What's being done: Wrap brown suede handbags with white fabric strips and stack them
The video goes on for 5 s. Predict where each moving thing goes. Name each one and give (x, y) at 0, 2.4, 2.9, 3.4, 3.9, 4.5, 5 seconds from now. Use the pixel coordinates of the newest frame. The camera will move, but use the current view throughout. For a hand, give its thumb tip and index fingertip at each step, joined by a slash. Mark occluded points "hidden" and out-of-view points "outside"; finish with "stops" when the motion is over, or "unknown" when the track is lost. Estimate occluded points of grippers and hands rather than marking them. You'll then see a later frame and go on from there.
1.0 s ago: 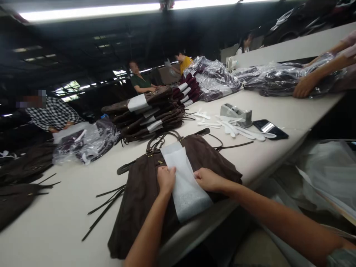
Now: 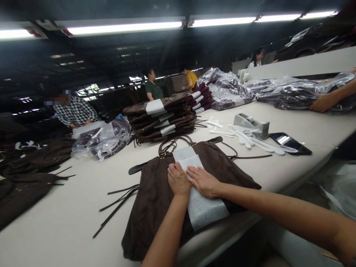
left hand: (182, 170)/(179, 167) (190, 177)/(193, 170) (200, 171)/(191, 163) (199, 171)/(192, 165) (198, 171)/(192, 165) (194, 172)/(190, 164) unknown
right hand: (189, 180)/(187, 171) (275, 131)/(276, 133) (199, 144)/(201, 147) (186, 157)/(188, 157) (186, 160)/(190, 159) (235, 121)/(235, 122) (256, 120)/(260, 120)

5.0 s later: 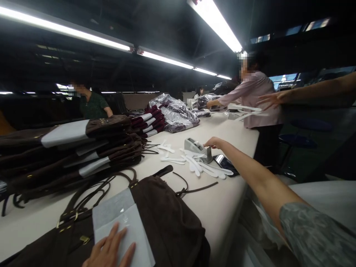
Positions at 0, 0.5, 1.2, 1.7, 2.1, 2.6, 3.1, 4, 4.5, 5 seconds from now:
right hand: (202, 146)/(205, 146) (220, 158)/(220, 160) (106, 218)/(108, 221) (109, 220)/(111, 224) unknown

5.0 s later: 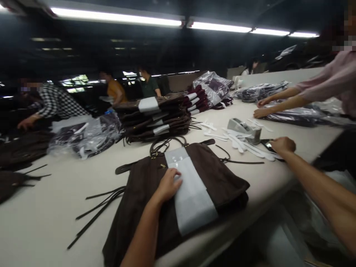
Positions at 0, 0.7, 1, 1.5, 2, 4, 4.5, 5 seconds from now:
brown suede handbag: (177, 194) (177, 194) (177, 194) (177, 194) (177, 194) (177, 194) (147, 199) (165, 202)
wide white fabric strip: (190, 191) (190, 191) (190, 191) (190, 191) (190, 191) (190, 191) (161, 221) (161, 201)
right hand: (265, 140)/(264, 143) (175, 158)/(175, 159) (176, 162)/(177, 161) (180, 173)/(184, 172) (175, 170)/(173, 161) (210, 237)/(198, 211) (182, 207)/(159, 193) unknown

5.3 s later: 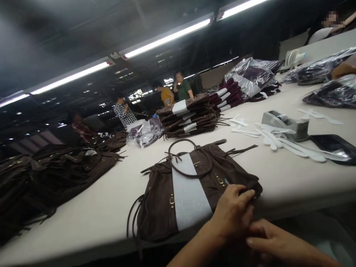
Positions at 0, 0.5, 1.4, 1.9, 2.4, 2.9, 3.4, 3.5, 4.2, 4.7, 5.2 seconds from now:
brown suede handbag: (195, 189) (197, 186) (203, 195) (207, 194) (206, 196) (204, 194) (204, 195) (205, 196) (203, 199) stops
wide white fabric strip: (188, 191) (193, 184) (204, 200) (205, 196) (201, 201) (199, 197) (199, 199) (200, 200) (199, 206) (204, 206) (203, 209)
left hand: (251, 208)/(253, 191) (190, 225)/(194, 194) (172, 203)/(178, 193) (174, 173)/(175, 172) (168, 189)/(171, 178) (179, 188)/(187, 182) (183, 184)/(190, 181) (183, 184)/(189, 180) (158, 179)/(160, 179) (192, 182)/(184, 173) (182, 166)/(182, 159)
right hand: (246, 240)/(236, 243) (217, 177)/(216, 175) (189, 182)/(185, 180) (204, 161)/(198, 157) (199, 165)/(197, 167) (194, 177)/(188, 171) (193, 180)/(187, 172) (192, 179)/(188, 174) (209, 167)/(199, 171) (201, 161)/(200, 162) (191, 157)/(194, 162)

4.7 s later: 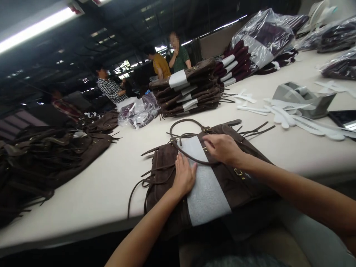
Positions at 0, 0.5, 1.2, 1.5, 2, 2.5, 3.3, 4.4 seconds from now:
brown suede handbag: (205, 178) (205, 178) (210, 178) (209, 172) (202, 170) (213, 179) (207, 162) (216, 159)
wide white fabric strip: (202, 182) (201, 184) (209, 182) (211, 180) (207, 172) (207, 178) (207, 178) (194, 163)
left hand: (194, 164)/(185, 155) (183, 148)/(182, 140) (194, 153)/(190, 143) (196, 153)/(189, 141) (210, 201)/(208, 179) (175, 161)/(187, 145) unknown
right hand: (206, 142)/(205, 143) (192, 138)/(196, 142) (197, 136)/(198, 137) (192, 148)/(188, 141) (197, 162)/(191, 152) (204, 153)/(198, 149) (187, 106)/(189, 111) (216, 135)/(213, 133)

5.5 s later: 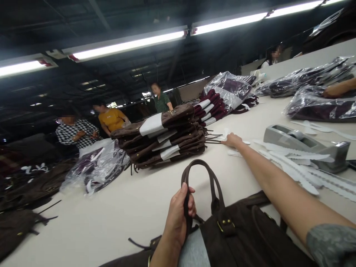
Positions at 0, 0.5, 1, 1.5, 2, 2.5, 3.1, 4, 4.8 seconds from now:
brown suede handbag: (220, 241) (221, 245) (220, 242) outside outside outside outside outside outside
wide white fabric strip: (195, 250) (196, 244) (200, 243) (207, 241) (206, 233) (199, 230) (199, 231) (197, 250) (195, 250)
small white tie strip: (225, 139) (225, 139) (226, 142) outside (105, 247) hidden hidden hidden hidden
left hand: (187, 182)/(193, 191) (188, 184)/(193, 191) (187, 184)/(192, 191) (168, 183)/(170, 185) (170, 195)/(172, 177) (173, 190)/(171, 167) (171, 201)/(178, 191) (156, 187)/(160, 180) (162, 194)/(167, 175)
right hand: (220, 143)/(227, 139) (228, 145)/(233, 146) (224, 143)/(226, 143) (200, 207)/(204, 216) (175, 188)/(181, 177) (174, 182)/(189, 195) (170, 213)/(183, 198) (161, 208)/(172, 213) (166, 203)/(181, 223)

